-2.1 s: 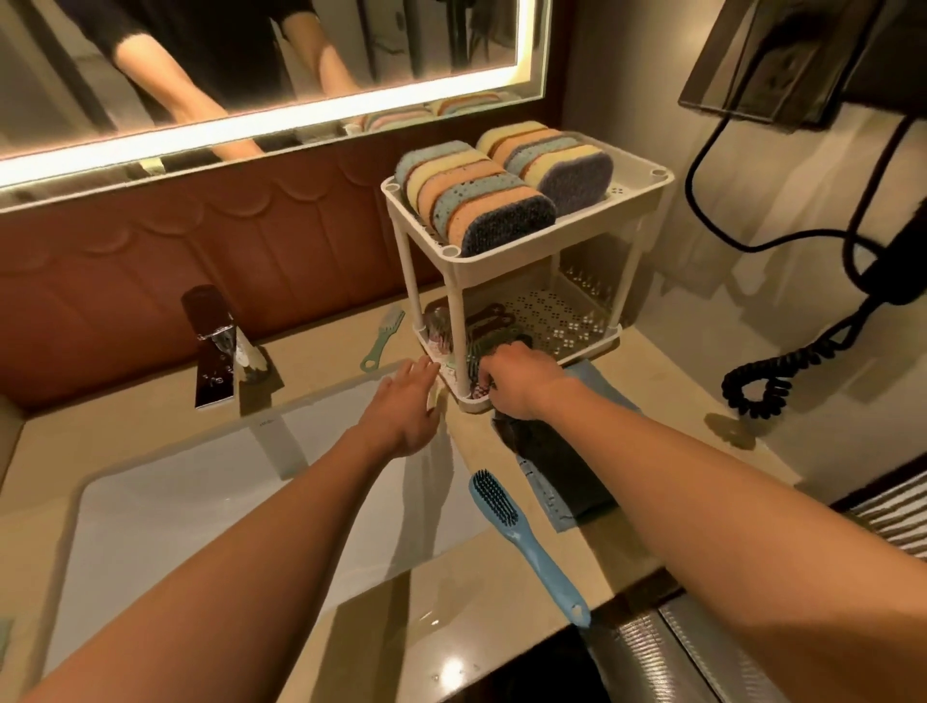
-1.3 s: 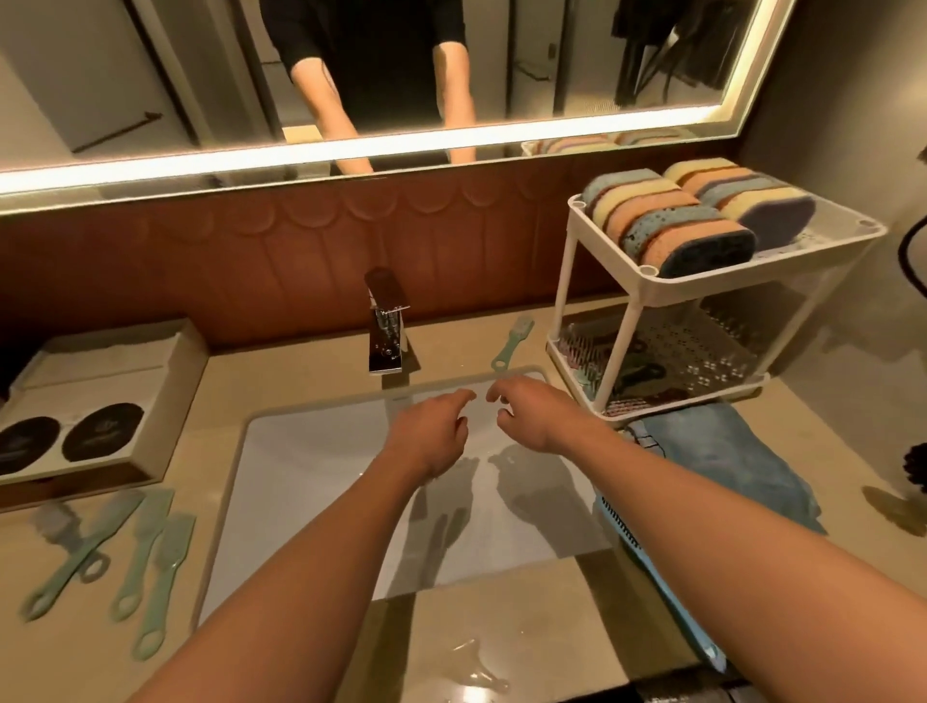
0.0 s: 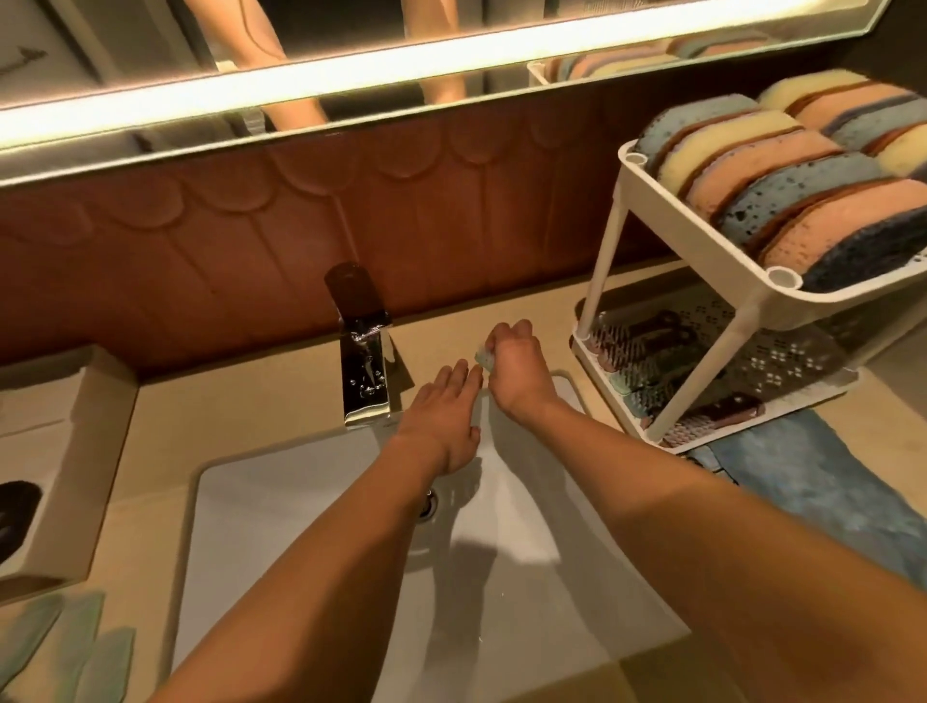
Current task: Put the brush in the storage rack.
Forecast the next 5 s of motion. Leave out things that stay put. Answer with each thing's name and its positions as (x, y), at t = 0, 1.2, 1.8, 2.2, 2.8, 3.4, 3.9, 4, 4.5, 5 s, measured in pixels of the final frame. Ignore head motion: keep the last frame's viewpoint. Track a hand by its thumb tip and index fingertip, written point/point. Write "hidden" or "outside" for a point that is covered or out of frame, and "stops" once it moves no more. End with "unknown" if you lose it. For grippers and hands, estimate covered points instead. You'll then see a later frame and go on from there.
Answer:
small green brush: (488, 357) (333, 523) (153, 666) (188, 639) (374, 534) (635, 472) (824, 440) (820, 423) (742, 361) (684, 315)
small green brush: (106, 667) (106, 667) (106, 667) (182, 611) (294, 529) (583, 467) (620, 404) (621, 397) hidden hidden
left hand: (474, 422)/(474, 359) (284, 591)/(301, 512) outside/(83, 658) (121, 699)/(131, 642) (306, 613)/(318, 528) (558, 502)/(588, 411) (631, 428)/(627, 378) (629, 417)/(628, 374) (701, 361)/(684, 355) (697, 360)/(683, 345)
right hand: (504, 367)/(494, 345) (354, 530)/(323, 495) (179, 665)/(154, 625) (214, 640)/(188, 602) (388, 543)/(365, 493) (659, 484)/(625, 437) (740, 441)/(711, 385) (741, 423)/(711, 376) (670, 352)/(649, 322) (670, 345)/(677, 319)

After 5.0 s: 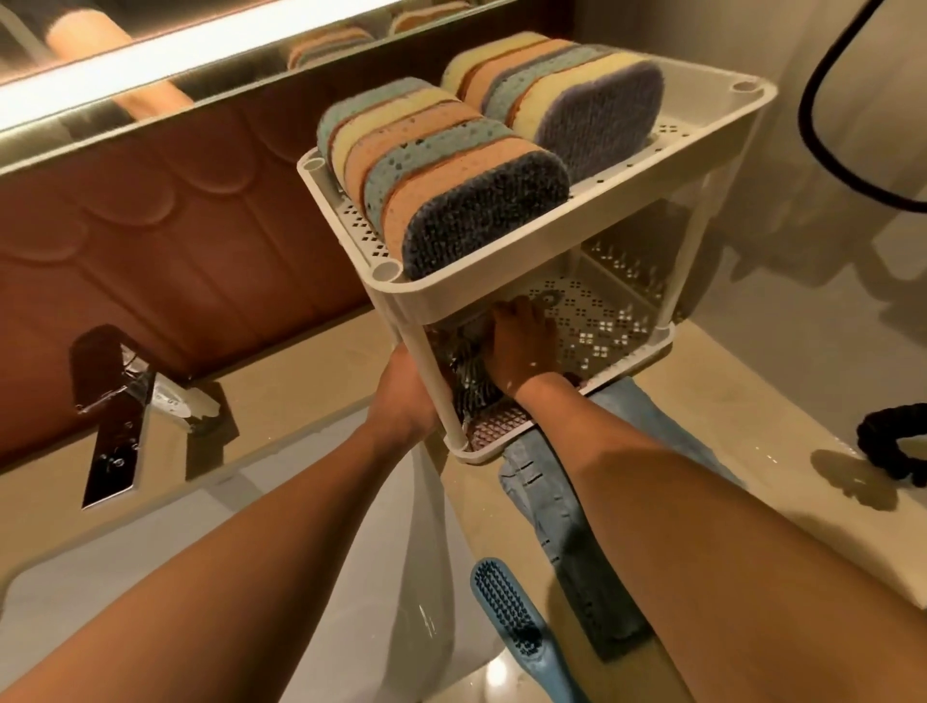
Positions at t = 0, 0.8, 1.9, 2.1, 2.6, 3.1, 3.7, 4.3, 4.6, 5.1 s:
small green brush: hidden (455, 342) (477, 331) (477, 329) (517, 316) stops
left hand: (477, 355)/(475, 340) (466, 354)/(465, 336) (466, 395)/(457, 384) (457, 395)/(452, 386) (462, 394)/(454, 393) (477, 391)/(469, 369) (419, 482)/(405, 416) (183, 697)/(164, 620) outside outside
right hand: (491, 338)/(498, 310) (465, 340)/(473, 344) (500, 349)/(502, 322) (492, 361)/(498, 342) (484, 362)/(489, 341) (488, 360)/(492, 340) (470, 447)/(473, 428) (184, 676)/(188, 628) outside outside

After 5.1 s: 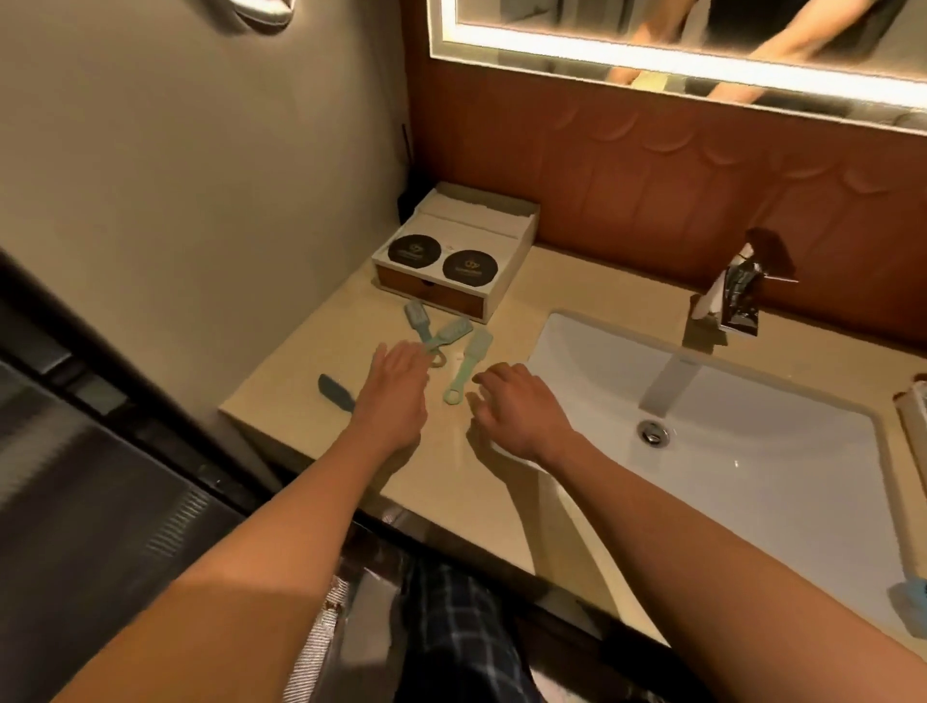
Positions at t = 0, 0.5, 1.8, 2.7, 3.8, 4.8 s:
small green brush: (466, 365) (466, 365) (460, 389) (633, 411) outside outside
small gray-blue brush: (339, 394) (374, 415) (409, 388) (548, 398) outside outside
left hand: (421, 377)/(430, 345) (344, 409)/(360, 392) (383, 411)/(374, 401) (530, 401)/(527, 397) outside outside
right hand: (476, 398)/(475, 376) (441, 390)/(446, 388) (458, 391)/(467, 376) (625, 413)/(603, 391) outside outside

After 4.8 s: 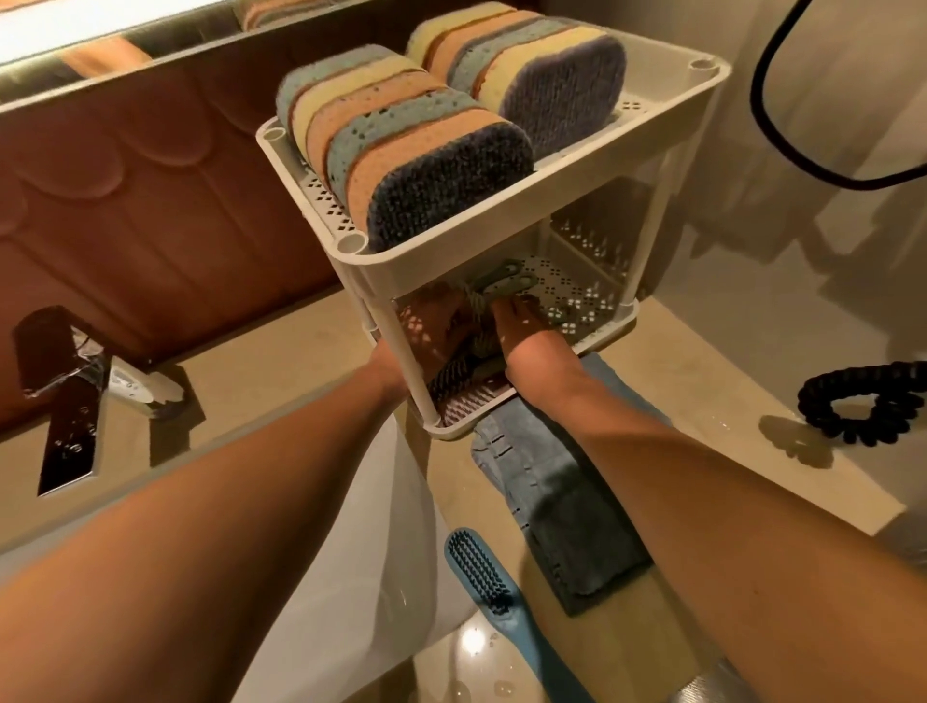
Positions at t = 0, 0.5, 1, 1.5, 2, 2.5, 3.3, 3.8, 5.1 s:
left hand: (476, 309)/(459, 311) (476, 309)/(493, 305) (455, 346)/(450, 336) (455, 341)/(452, 333) (397, 386)/(397, 354) (277, 549)/(275, 500) outside outside outside
right hand: (513, 349)/(496, 296) (514, 355)/(507, 313) (505, 347)/(495, 313) (499, 351)/(494, 315) (489, 380)/(490, 365) (359, 521)/(346, 479) outside outside outside

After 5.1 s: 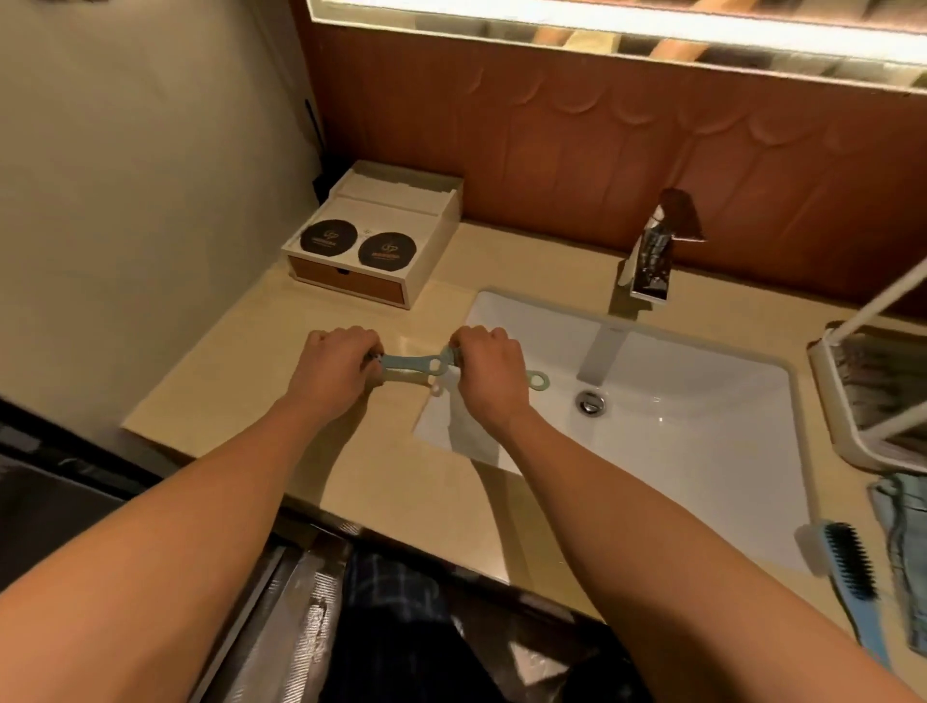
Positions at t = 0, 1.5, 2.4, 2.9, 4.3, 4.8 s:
small green brush: (492, 368) outside outside outside outside outside
small gray-blue brush: (404, 362) (841, 400) (891, 403) (923, 404) hidden hidden
left hand: (378, 360)/(380, 356) (849, 399)/(833, 388) (896, 397)/(894, 390) outside/(922, 388) (866, 424)/(892, 401) (851, 440)/(879, 390)
right hand: (479, 360)/(460, 348) outside outside outside outside outside

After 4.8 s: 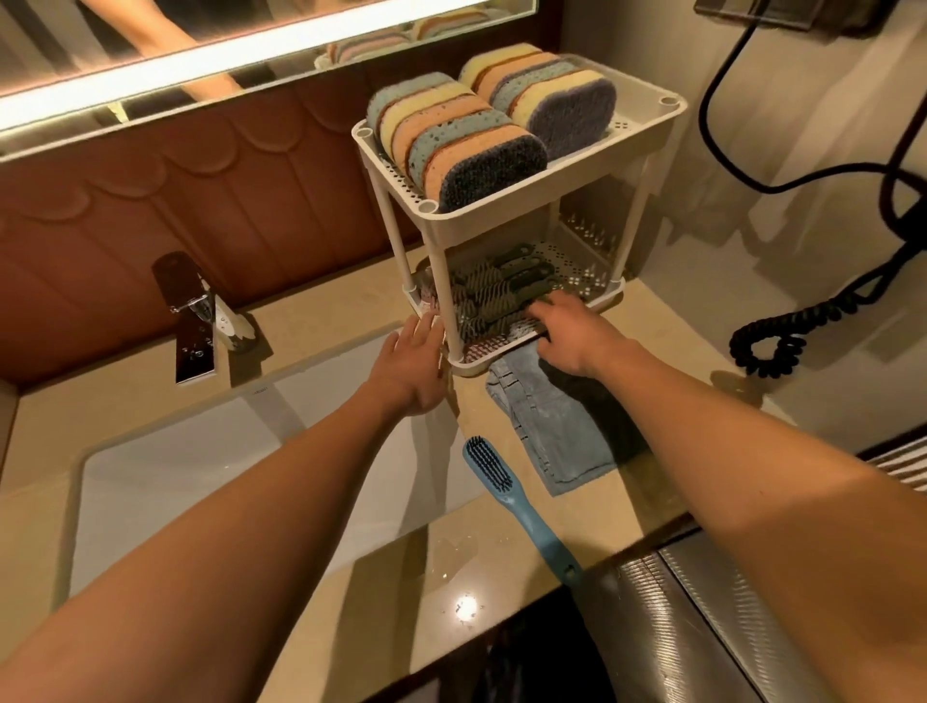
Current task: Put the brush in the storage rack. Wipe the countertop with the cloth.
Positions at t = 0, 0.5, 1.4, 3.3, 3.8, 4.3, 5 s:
large blue brush: (523, 510) (523, 510) (512, 512) hidden (562, 253) (576, 263) (576, 263)
folded blue cloth: (562, 410) (562, 410) (562, 410) (562, 410) (562, 410) (577, 411) (576, 471)
left hand: (448, 364)/(442, 312) (460, 420)/(439, 371) (457, 422)/(456, 426) (558, 288)/(556, 266) (550, 303)/(550, 292) (562, 399)/(552, 373) (556, 468)/(548, 420)
right hand: (540, 341)/(530, 310) (537, 404)/(520, 368) (491, 465)/(496, 443) unknown

